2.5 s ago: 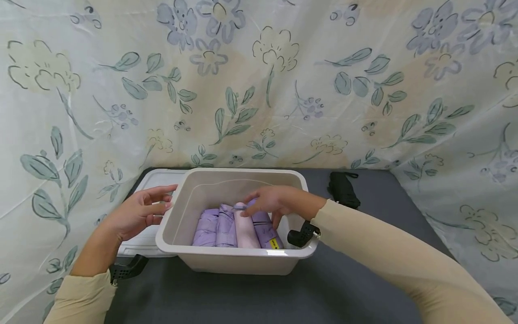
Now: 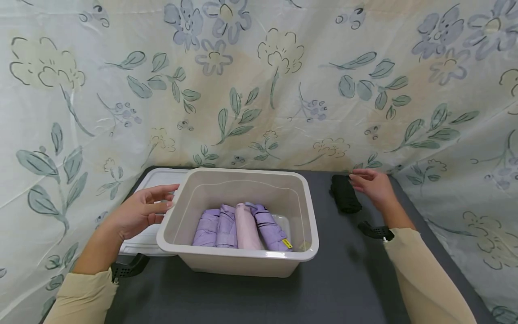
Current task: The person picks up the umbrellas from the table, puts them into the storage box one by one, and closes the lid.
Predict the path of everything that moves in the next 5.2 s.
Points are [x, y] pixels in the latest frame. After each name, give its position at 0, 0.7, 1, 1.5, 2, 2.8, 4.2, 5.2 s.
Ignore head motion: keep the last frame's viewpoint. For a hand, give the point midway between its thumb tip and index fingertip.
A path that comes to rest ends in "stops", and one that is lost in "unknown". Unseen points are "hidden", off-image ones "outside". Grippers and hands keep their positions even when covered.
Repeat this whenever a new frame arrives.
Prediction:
right hand: [354, 173] [350, 185] [350, 186] [346, 185] [343, 184] [338, 186] unknown

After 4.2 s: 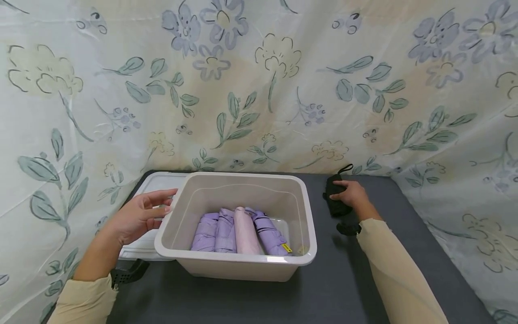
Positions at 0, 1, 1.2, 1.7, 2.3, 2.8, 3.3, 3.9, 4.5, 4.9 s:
black folded umbrella: hidden [337, 195] [337, 195] [335, 198] [335, 201] [336, 200] [333, 197] [314, 194] [282, 198] [274, 201]

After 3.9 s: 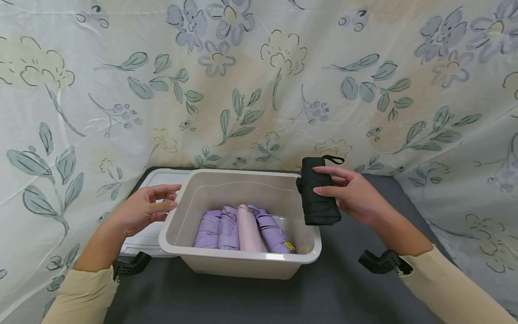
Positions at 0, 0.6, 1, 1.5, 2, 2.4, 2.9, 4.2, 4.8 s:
black folded umbrella: [319, 192] [288, 195] [279, 199] [273, 212] [275, 215] [271, 214] [265, 224] [269, 232] [271, 230]
right hand: [317, 179] [284, 185] [275, 189] [266, 202] [266, 203] [263, 204] [258, 210] [263, 221] [268, 217]

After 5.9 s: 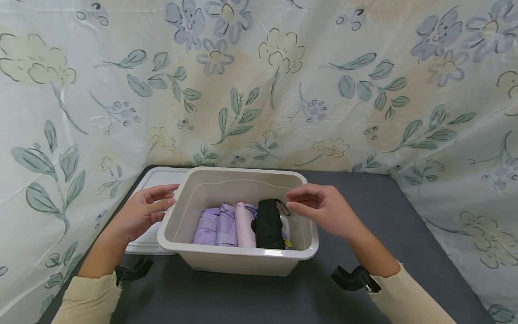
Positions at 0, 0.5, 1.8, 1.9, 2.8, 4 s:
left hand: [178, 193] [171, 194] [165, 200] [166, 200] [168, 197] [165, 200]
right hand: [290, 204] [300, 230] [305, 261] stops

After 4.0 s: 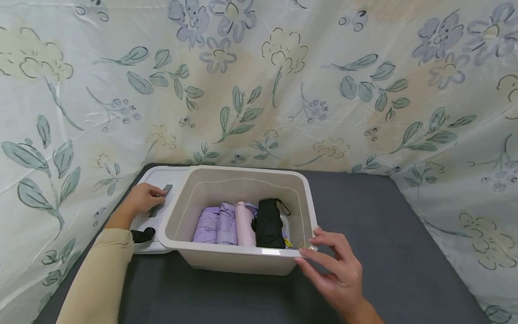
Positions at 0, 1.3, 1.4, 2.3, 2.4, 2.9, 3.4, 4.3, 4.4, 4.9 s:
white box lid with gray handle: [160, 201] [146, 191] [146, 190] [157, 171] [159, 170] [176, 165] [200, 165] [236, 188] [237, 190] [245, 194]
left hand: [165, 198] [150, 187] [150, 185] [159, 166] [162, 165] [180, 164] [204, 164] [244, 191] [245, 194] [252, 200]
right hand: [302, 259] [303, 259] [303, 259] [303, 257] [303, 257] [305, 259] [305, 257] [306, 260] [308, 260] [306, 248]

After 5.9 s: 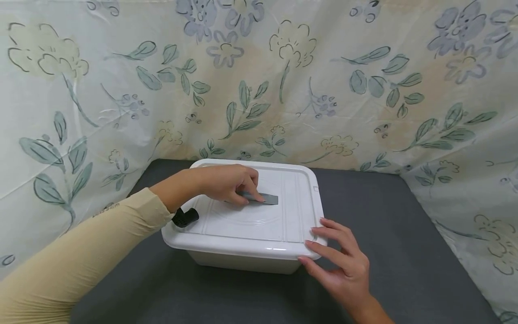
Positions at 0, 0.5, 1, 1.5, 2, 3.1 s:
left hand: [256, 205] [236, 188] [206, 177] [210, 176] unknown

